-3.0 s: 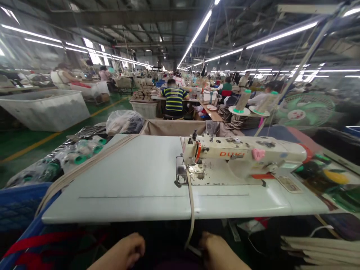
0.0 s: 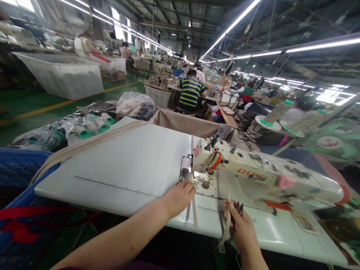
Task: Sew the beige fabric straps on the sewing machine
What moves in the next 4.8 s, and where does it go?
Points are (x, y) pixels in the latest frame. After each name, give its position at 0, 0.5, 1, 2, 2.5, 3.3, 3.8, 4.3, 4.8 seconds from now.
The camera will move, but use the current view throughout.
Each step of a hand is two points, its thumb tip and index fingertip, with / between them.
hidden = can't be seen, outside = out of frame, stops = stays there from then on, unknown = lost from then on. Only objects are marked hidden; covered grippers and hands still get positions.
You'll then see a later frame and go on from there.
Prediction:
beige fabric strap: (193, 187) (192, 167) (193, 155) (194, 150) (192, 150) (193, 149) (193, 148) (185, 145) (172, 149)
beige fabric strap: (228, 214) (228, 216) (228, 216) (219, 211) (193, 201) (193, 196) (193, 194) (196, 189) (194, 184)
small dark thread snips: (238, 208) (239, 208) (239, 209) (226, 223) (197, 210) (196, 203) (196, 200) (194, 198) (183, 190)
left hand: (189, 192)/(194, 190) (190, 192)/(194, 191) (186, 189)/(193, 188) (186, 181)/(189, 173) (191, 161)/(194, 156) (190, 162)/(196, 157) (191, 161)/(193, 158) (183, 158)/(180, 162) (170, 175)/(166, 174)
right hand: (229, 201)/(224, 203) (229, 201)/(226, 204) (229, 202)/(224, 203) (217, 215)/(214, 221) (196, 214)/(193, 198) (195, 204)/(193, 192) (195, 201)/(193, 190) (189, 196)/(187, 197) (182, 179)/(176, 186)

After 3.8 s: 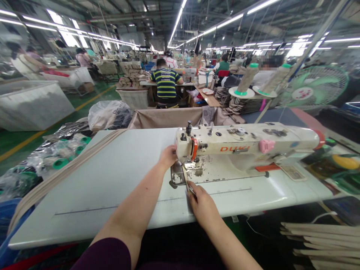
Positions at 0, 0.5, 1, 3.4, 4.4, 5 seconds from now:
beige fabric strap: (177, 140) (165, 141) (149, 150) (72, 166) hidden hidden
beige fabric strap: (187, 186) (186, 181) (184, 177) (186, 176) (191, 202) (190, 194)
small dark thread snips: (192, 191) (186, 191) (174, 187) (188, 195) (210, 192) (213, 192)
left hand: (180, 154)/(181, 150) (167, 155)/(167, 159) (155, 177)/(153, 177) (19, 217)/(24, 212) (186, 191)/(187, 175) (187, 193)/(187, 175)
right hand: (191, 192)/(187, 181) (180, 191)/(180, 191) (169, 176)/(167, 184) (194, 195)/(188, 179) (203, 187)/(199, 190) (216, 193)/(209, 188)

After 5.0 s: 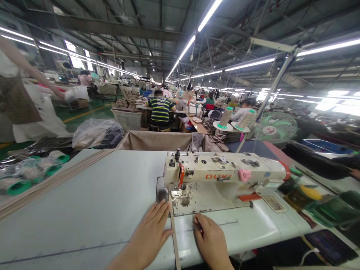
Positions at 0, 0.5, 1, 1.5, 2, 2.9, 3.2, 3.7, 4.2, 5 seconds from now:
beige fabric strap: (174, 229) (172, 216) (170, 203) (166, 174) (165, 171) (165, 168) (156, 165) (152, 167) (150, 171) (153, 174)
left hand: (171, 227)/(172, 205) (171, 228)/(172, 205) (172, 229)/(170, 205) (172, 220)/(169, 201) (171, 213)/(170, 197) (165, 187)/(170, 184) (168, 186)/(171, 181) (164, 192)/(165, 192) (163, 198)/(165, 199) (168, 214)/(171, 203)
right hand: (201, 227)/(195, 220) (202, 228)/(195, 219) (199, 223)/(195, 217) (197, 221)/(194, 215) (197, 221)/(195, 216) (198, 221)/(195, 216) stops

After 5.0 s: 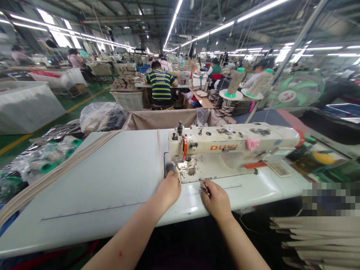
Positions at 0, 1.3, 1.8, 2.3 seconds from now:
beige fabric strap: (160, 150) (136, 190) (141, 191) (140, 192)
left hand: (177, 182)/(179, 173) (184, 195)/(185, 185) stops
right hand: (206, 188)/(203, 183) (249, 139)/(233, 124) (243, 129)/(228, 125) (232, 127)/(227, 127)

